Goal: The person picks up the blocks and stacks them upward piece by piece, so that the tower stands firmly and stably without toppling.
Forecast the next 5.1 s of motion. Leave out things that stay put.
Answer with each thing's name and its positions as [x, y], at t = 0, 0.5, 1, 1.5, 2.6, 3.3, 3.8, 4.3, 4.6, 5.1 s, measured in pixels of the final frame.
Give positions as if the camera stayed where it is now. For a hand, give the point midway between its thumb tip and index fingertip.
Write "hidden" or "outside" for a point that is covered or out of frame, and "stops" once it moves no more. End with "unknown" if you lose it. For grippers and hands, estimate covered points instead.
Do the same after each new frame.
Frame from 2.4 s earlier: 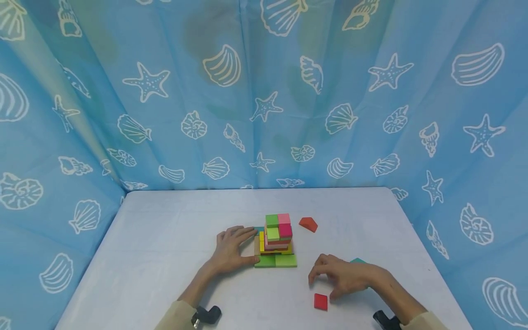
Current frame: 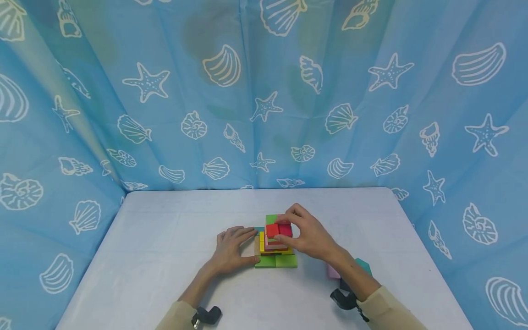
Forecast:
pink rectangular block: [333, 272] [333, 272] [333, 272] [333, 272] [313, 221] [280, 216] stops
right hand: [279, 228] [284, 223] [330, 229] [340, 254] [319, 222] [289, 216] [287, 216] [287, 216] [287, 216] [307, 219]

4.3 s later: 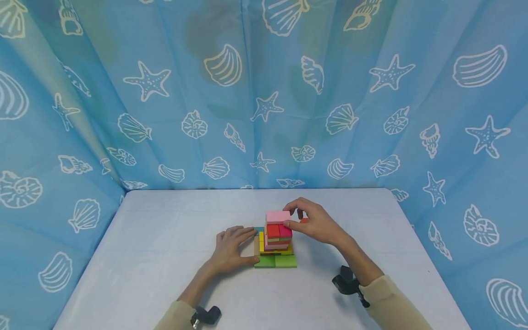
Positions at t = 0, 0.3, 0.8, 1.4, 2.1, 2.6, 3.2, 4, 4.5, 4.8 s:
dark brown rectangular block: [346, 280] [346, 280] [346, 280] [346, 280] [336, 275] [313, 244] [289, 229] [282, 228] stops
right hand: [287, 216] [287, 216] [307, 219] [343, 263] [340, 268] [318, 241] [296, 229] [293, 228] [291, 227] [300, 217]

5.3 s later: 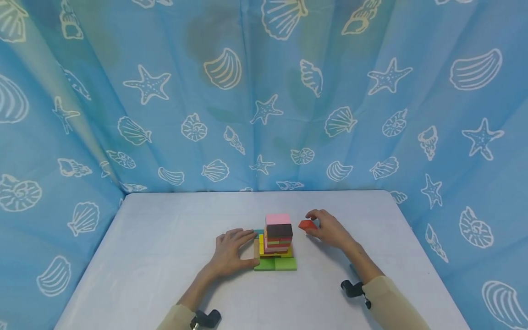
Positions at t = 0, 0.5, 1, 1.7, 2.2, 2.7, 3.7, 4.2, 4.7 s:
orange roof-shaped block: [307, 225] [302, 217] [281, 207] [277, 217] stops
teal roof-shaped block: [362, 272] [362, 272] [362, 272] [362, 272] [362, 272] [362, 272] [362, 272] [362, 272] [354, 264]
right hand: [309, 222] [304, 215] [287, 206] [280, 215] unknown

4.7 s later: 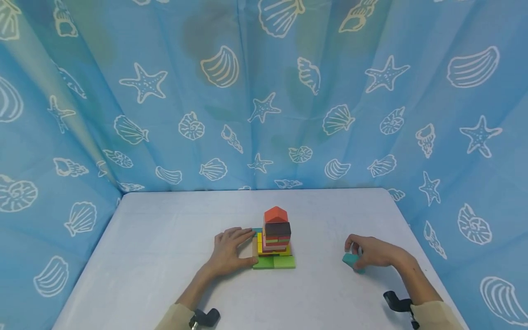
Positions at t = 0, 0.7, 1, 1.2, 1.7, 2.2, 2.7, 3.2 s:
teal roof-shaped block: [352, 261] [315, 224] [298, 217] [290, 226] [282, 232] [281, 230] [276, 227] hidden
right hand: [350, 255] [319, 223] [304, 219] [295, 226] [287, 233] [286, 230] [284, 230] unknown

